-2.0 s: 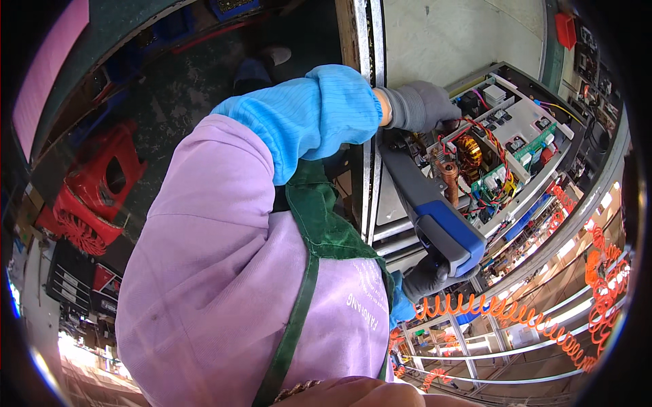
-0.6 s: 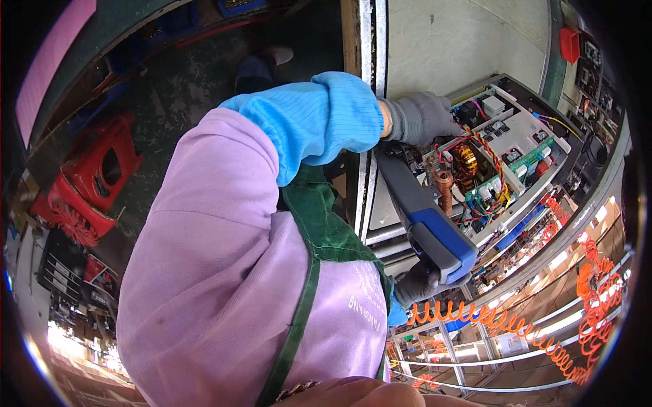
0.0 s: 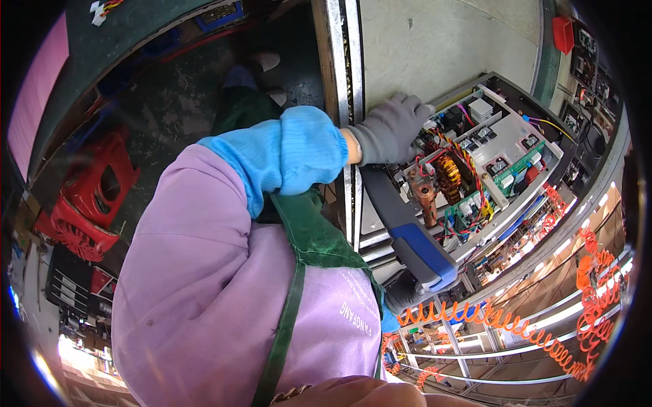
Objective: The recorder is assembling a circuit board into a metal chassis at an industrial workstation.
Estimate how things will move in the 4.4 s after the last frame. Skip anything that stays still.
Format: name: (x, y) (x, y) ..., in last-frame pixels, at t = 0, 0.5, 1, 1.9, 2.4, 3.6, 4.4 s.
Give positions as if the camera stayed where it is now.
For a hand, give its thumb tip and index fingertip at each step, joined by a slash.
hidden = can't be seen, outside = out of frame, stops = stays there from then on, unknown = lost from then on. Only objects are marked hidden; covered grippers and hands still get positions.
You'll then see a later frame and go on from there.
blue and gray end panel with two metal rails: (416, 244) (399, 257) (388, 264) (389, 261) (397, 250) (407, 264) (422, 255)
left hand: (419, 147)/(429, 112) (408, 144)/(422, 115) (409, 114)/(413, 109) (415, 142)/(430, 141) (416, 146)/(431, 131) (397, 271)/(419, 221) (458, 217)/(457, 192)
right hand: (427, 280)/(456, 273) (428, 285)/(437, 274) (427, 282)/(439, 274) (424, 278)/(437, 273) (420, 283)/(437, 274) (397, 277)/(427, 263) (414, 275)/(447, 266)

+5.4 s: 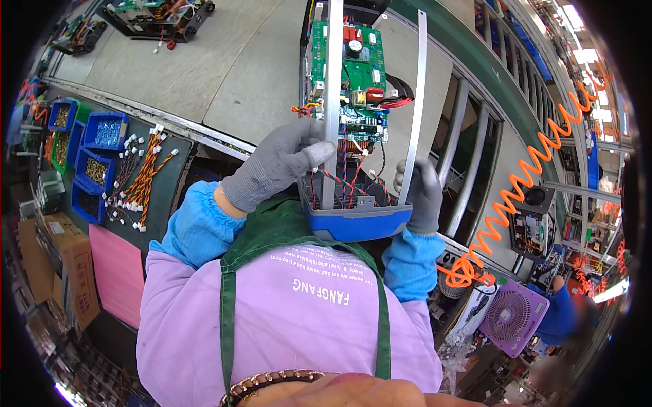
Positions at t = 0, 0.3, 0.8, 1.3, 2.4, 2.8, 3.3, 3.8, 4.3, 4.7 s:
left hand: (332, 149)/(337, 142) (309, 150)/(324, 141) (339, 183)/(312, 127) (338, 190)/(317, 124) (323, 162)/(327, 153) (323, 186)/(331, 183) (332, 192)/(323, 169) (335, 165)/(331, 152) (322, 155)/(307, 120) (325, 147)/(329, 129)
right hand: (429, 163)/(414, 154) (384, 165)/(372, 146) (405, 170)/(407, 159) (411, 137)/(398, 139) (356, 159)/(362, 146) (352, 155)/(355, 138) (348, 164)/(357, 153) (348, 166)/(347, 153) (355, 143)/(356, 131) (358, 137)/(351, 115)

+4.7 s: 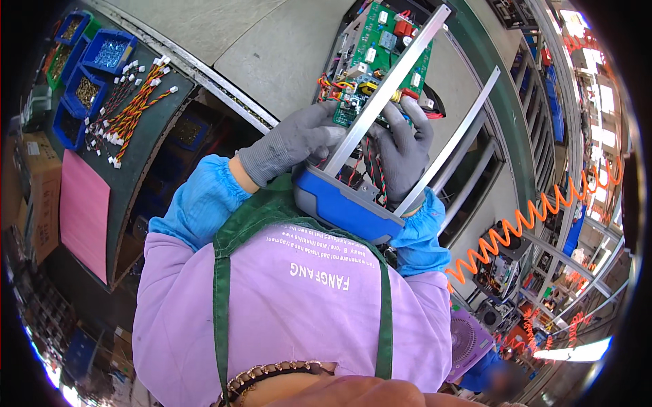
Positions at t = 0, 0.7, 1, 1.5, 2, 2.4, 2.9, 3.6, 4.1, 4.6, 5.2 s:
blue and gray end panel with two metal rails: (346, 207) (352, 203) (356, 202) (357, 201) (364, 202) (360, 208) (357, 214) (351, 217) (346, 215) (353, 214) (364, 219)
left hand: (343, 133)/(349, 115) (344, 125)/(355, 123) (354, 136)/(366, 127) (352, 140)/(355, 131) (353, 183)/(343, 149) (335, 228)/(327, 171) (330, 238)/(324, 185) (317, 235)/(318, 184) (313, 233)/(319, 181) (322, 236)/(322, 182) (330, 247)/(326, 186)
right hand: (375, 133)/(378, 109) (376, 137)/(379, 121) (376, 145)/(385, 130) (383, 143)/(386, 132) (373, 144)/(383, 126) (372, 165)/(389, 136) (374, 160)/(380, 149) (378, 171)/(385, 160) (361, 175)/(363, 161) (374, 169)/(381, 161) (382, 172)/(386, 160)

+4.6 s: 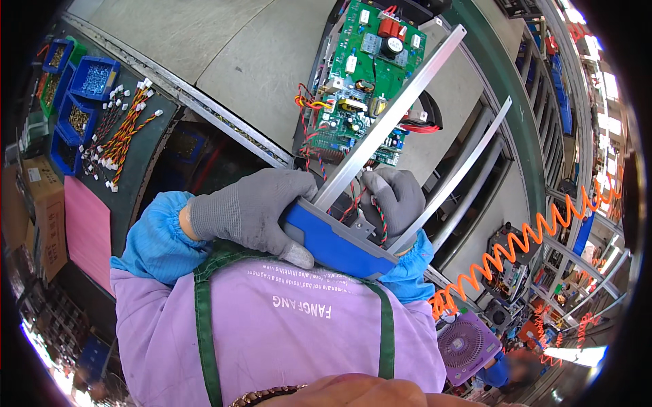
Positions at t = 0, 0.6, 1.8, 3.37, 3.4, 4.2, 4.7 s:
blue and gray end panel with two metal rails: (338, 241) (348, 249) (362, 234) (366, 221) (366, 221) (369, 221) (371, 229)
left hand: (305, 267)/(307, 206) (311, 280)/(310, 213) (336, 271)/(327, 202) (339, 257)/(324, 194) (339, 257)/(324, 194) (338, 256)/(322, 195) (341, 264)/(326, 203)
right hand: (364, 188)/(371, 179) (373, 192)/(375, 180) (385, 181)/(391, 169) (383, 171)/(386, 160) (383, 171)/(386, 159) (381, 170)/(383, 159) (401, 186)/(407, 172)

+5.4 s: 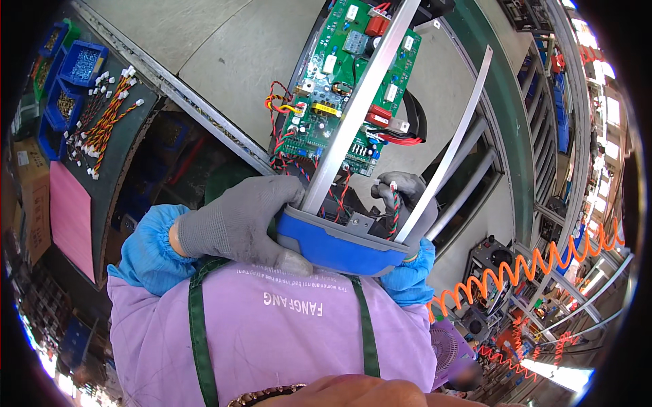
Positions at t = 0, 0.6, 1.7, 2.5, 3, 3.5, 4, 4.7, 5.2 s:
blue and gray end panel with two metal rails: (341, 244) (338, 242) (341, 242) (336, 245) (333, 245) (344, 240) (343, 235) (348, 232) (340, 238)
right hand: (384, 192)/(393, 183) (370, 184)/(375, 177) (387, 199)/(410, 166) (372, 191)/(381, 188) (372, 198)/(384, 188) (379, 177)/(381, 168) (377, 172)/(380, 164) (381, 179)/(380, 166) (348, 212)/(335, 182)

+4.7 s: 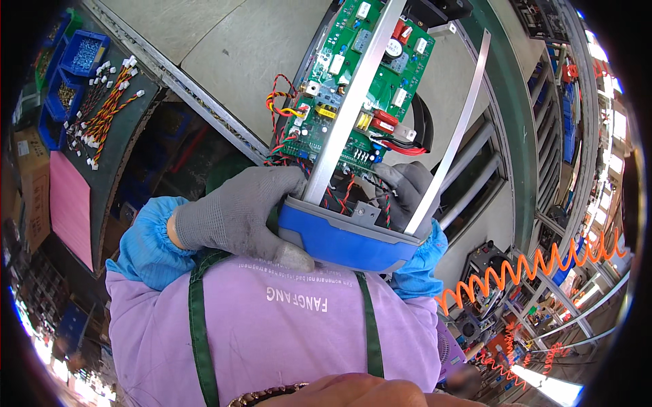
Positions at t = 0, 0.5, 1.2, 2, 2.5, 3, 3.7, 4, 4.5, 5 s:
blue and gray end panel with two metal rails: (346, 239) (338, 243) (329, 243) (339, 245) (335, 244) (334, 245) (331, 243) stops
left hand: (307, 275)/(303, 207) (296, 274)/(293, 214) (290, 272)/(314, 194) (303, 279)/(302, 211) (294, 279)/(295, 209) (295, 281)/(297, 210) (295, 283)/(289, 212) (292, 280)/(289, 208) (285, 281)/(287, 208) (286, 276)/(286, 210)
right hand: (383, 183)/(383, 170) (347, 215)/(336, 183) (312, 224)/(300, 201) (376, 193)/(379, 183) (386, 198)/(394, 180) (388, 196)/(393, 182) (389, 193)/(393, 182) (385, 190)/(392, 189) (383, 190)/(390, 191) (384, 216)/(384, 204)

